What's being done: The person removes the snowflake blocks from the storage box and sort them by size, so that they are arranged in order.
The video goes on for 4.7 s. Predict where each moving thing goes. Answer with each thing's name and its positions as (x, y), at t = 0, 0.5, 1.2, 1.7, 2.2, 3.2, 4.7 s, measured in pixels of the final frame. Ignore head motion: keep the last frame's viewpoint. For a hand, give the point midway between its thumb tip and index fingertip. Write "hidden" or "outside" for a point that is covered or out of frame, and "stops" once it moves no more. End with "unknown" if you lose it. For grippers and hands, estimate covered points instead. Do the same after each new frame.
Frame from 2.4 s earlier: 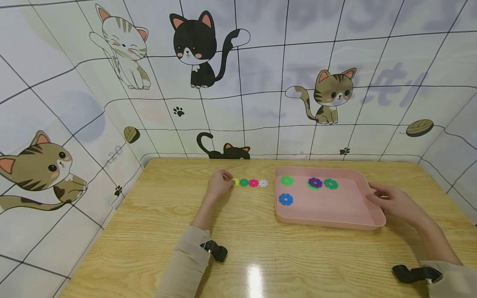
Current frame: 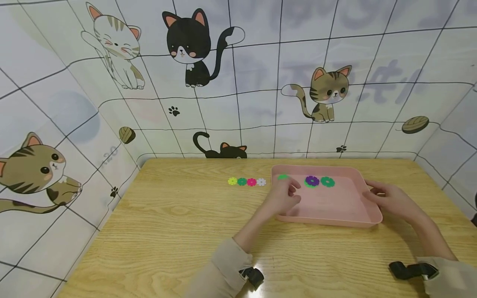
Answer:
blue snowflake block: hidden hidden (298, 204) (301, 208) (303, 199) (284, 185) (232, 175)
left hand: (302, 193) (306, 198) (304, 200) (307, 208) (309, 200) (286, 185) (232, 177)

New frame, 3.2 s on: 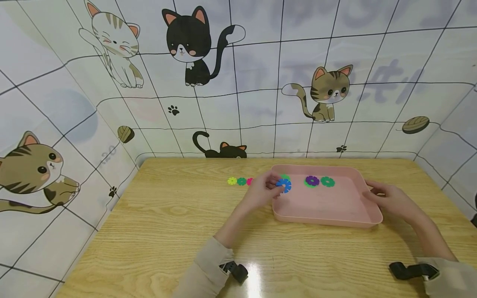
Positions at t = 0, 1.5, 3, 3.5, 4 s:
blue snowflake block: (284, 185) (232, 175) (220, 179) stops
left hand: (287, 185) (232, 177) (219, 180) (219, 180) (223, 176)

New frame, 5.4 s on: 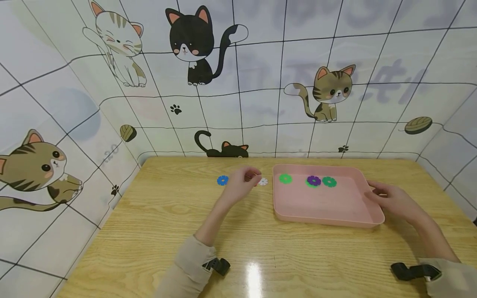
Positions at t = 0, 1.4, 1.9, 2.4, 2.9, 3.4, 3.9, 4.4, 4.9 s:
light green snowflake block: (285, 179) (285, 179) (291, 181) (301, 193) (306, 197) (309, 188) (294, 180) (274, 175) (251, 171)
left hand: (264, 176) (302, 178) (301, 179) (303, 194) (314, 195) (314, 186) (298, 177) (276, 171) (252, 168)

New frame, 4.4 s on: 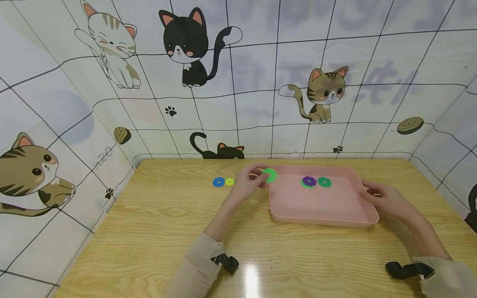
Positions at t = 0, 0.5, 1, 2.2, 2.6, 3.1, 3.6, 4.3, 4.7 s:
light green snowflake block: (269, 175) (246, 172) (226, 173) (205, 180) stops
left hand: (272, 172) (248, 169) (228, 171) (205, 180) (205, 180) (206, 179) (214, 174) (242, 175) (256, 174)

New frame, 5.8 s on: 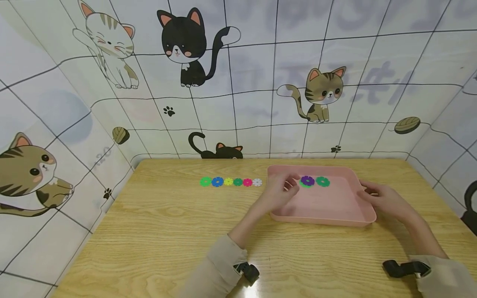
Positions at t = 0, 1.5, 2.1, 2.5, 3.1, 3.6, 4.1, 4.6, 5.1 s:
purple snowflake block: (308, 180) (307, 184) (306, 187) (307, 192) (302, 191) (289, 185) (270, 180) (247, 177) (223, 177)
left hand: (303, 184) (312, 183) (311, 189) (312, 190) (308, 188) (294, 182) (274, 177) (251, 175) (227, 174)

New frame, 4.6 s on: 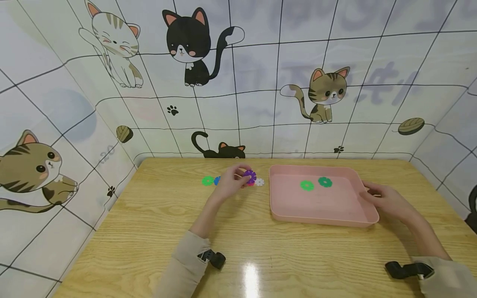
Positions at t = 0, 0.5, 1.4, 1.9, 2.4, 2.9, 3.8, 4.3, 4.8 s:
purple snowflake block: (250, 176) (226, 176) (195, 178) stops
left hand: (254, 174) (230, 174) (198, 176) (195, 177) (197, 178) (195, 176) (226, 173) (252, 177) (279, 183)

